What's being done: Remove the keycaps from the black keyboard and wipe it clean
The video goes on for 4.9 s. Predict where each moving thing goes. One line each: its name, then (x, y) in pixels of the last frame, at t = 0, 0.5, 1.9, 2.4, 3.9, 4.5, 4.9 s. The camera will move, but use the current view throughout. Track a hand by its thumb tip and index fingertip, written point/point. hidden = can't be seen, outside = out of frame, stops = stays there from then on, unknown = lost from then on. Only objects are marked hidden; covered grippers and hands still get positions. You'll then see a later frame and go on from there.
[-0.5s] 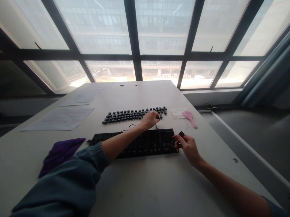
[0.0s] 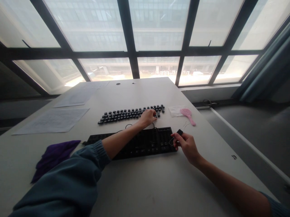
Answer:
black wire keycap puller: (179, 133) (179, 133) (167, 140) (173, 136) (175, 135) (177, 133) (174, 137)
left hand: (156, 118)/(156, 116) (155, 125)/(156, 127) (167, 147)/(165, 145) (167, 146)/(167, 143) (171, 153)/(173, 148) (170, 150)/(172, 143) (171, 150)/(173, 150)
right hand: (175, 134)/(172, 137) (174, 135)/(174, 135) (165, 142)/(165, 145) (169, 138)/(169, 142) (170, 138)/(172, 145) (173, 135)/(172, 141) (170, 138)/(171, 145)

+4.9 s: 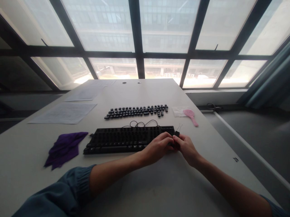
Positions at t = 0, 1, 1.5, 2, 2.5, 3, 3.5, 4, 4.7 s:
black keycap: (173, 139) (156, 114) stops
black keycap: hidden hidden hidden hidden hidden hidden (165, 140) (153, 113) (152, 114)
left hand: (173, 147)/(175, 146) (156, 115)/(156, 115) (156, 115)/(156, 116) (157, 115)/(156, 115) (166, 136)/(166, 135) (167, 144)/(167, 142) (167, 143)/(166, 142) (154, 115)/(154, 114) (154, 115)/(153, 115)

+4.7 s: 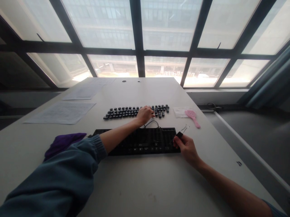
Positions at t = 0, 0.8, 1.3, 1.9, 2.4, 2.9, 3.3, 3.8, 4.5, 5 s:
black keycap: hidden hidden (171, 144) (166, 131) (156, 117) stops
left hand: (155, 115)/(154, 116) (172, 153)/(170, 149) (172, 151)/(170, 150) (167, 133)/(168, 129) (155, 117)/(157, 117) (152, 112)/(153, 112) (154, 118)/(155, 118) (155, 115)/(155, 115) (151, 113)/(151, 113) (147, 113)/(147, 112)

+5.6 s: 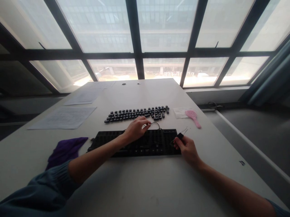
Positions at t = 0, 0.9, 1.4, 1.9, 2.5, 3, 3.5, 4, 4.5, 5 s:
black wire keycap puller: (180, 136) (176, 136) (169, 139) (166, 141) (162, 136) (162, 136) (161, 135) (161, 139) (163, 137) (165, 135)
left hand: (150, 125)/(151, 125) (148, 155)/(149, 149) (162, 155)/(162, 149) (160, 149)/(162, 146) (157, 143)/(160, 147) (157, 143)/(159, 148) (157, 143)/(158, 148) (157, 144)/(159, 147) (161, 150)/(161, 147) (159, 148)/(160, 144)
right hand: (175, 138)/(175, 142) (170, 139)/(171, 142) (165, 143)/(168, 148) (162, 143)/(162, 146) (160, 141)/(163, 145) (159, 142)/(162, 145) (158, 141)/(163, 145) (158, 143)/(159, 146) (158, 141)/(160, 144) (160, 138)/(162, 143)

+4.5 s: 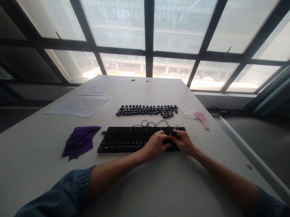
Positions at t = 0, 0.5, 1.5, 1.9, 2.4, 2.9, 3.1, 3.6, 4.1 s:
black keycap: hidden hidden hidden hidden (169, 137) (170, 134) (161, 119) (158, 114) (158, 113)
left hand: (171, 145)/(171, 142) (169, 143)/(170, 140) (170, 144)/(171, 142) (170, 143)/(170, 142) (171, 142)/(170, 140) (171, 143)/(171, 141) (163, 121)/(162, 120) (158, 116)/(157, 117) (158, 115)/(157, 117)

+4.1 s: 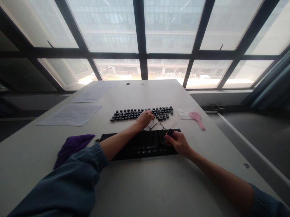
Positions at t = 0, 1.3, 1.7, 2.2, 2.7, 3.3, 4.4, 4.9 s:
black wire keycap puller: (170, 133) (171, 132) (171, 132) (176, 130) (175, 136) (172, 141) (174, 139) (175, 137)
left hand: (154, 118)/(152, 120) (153, 116)/(154, 116) (155, 117)/(154, 117) (153, 126)/(154, 128) (165, 156)/(165, 150) (167, 155)/(168, 150) (168, 151)/(169, 147) (169, 151)/(171, 148)
right hand: (165, 136)/(166, 139) (166, 136)/(167, 139) (166, 136)/(166, 139) (172, 132)/(172, 133) (172, 138)/(171, 142) (169, 143)/(170, 148) (170, 142)/(171, 146) (171, 139)/(172, 144)

